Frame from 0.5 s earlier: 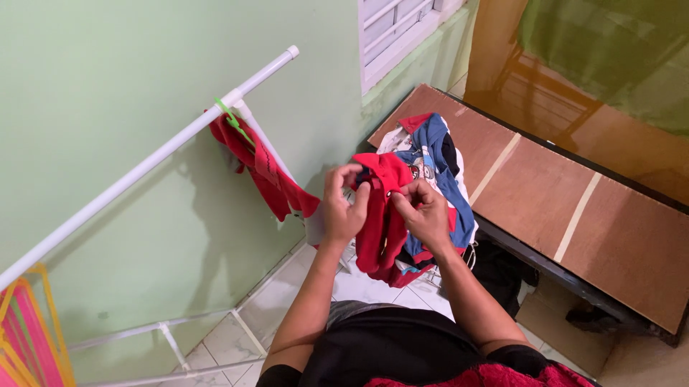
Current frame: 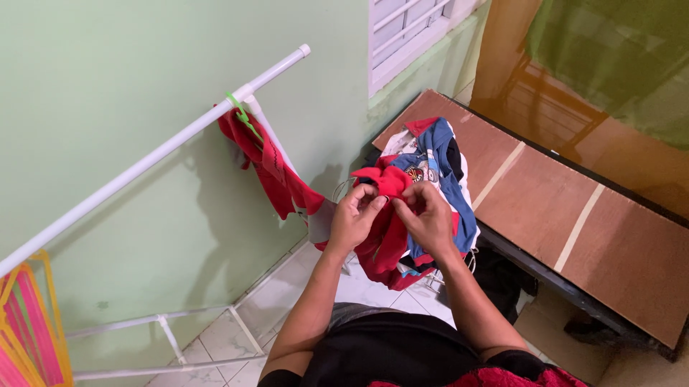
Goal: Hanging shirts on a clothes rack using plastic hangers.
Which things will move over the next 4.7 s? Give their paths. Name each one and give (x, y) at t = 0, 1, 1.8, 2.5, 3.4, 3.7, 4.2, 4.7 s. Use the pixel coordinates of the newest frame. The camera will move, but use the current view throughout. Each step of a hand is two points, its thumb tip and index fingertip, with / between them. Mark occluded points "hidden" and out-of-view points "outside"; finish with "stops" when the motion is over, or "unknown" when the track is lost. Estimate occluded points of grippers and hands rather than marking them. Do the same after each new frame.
red collared shirt: (384, 220) (391, 236) (402, 228) (415, 234) (374, 241) (347, 245) (285, 261) (255, 268)
left hand: (383, 199)/(381, 198) (395, 206)/(390, 206) (404, 230)/(400, 222) (401, 208)/(410, 191) (344, 218)/(345, 208) (305, 246)/(303, 229) (213, 256)/(214, 243) (183, 266)/(180, 251)
right hand: (397, 200)/(407, 197) (399, 208)/(405, 205) (430, 184)/(404, 175) (421, 209)/(411, 196) (403, 218)/(412, 209) (412, 209)/(416, 198) (342, 242)/(350, 232) (337, 203)/(338, 206)

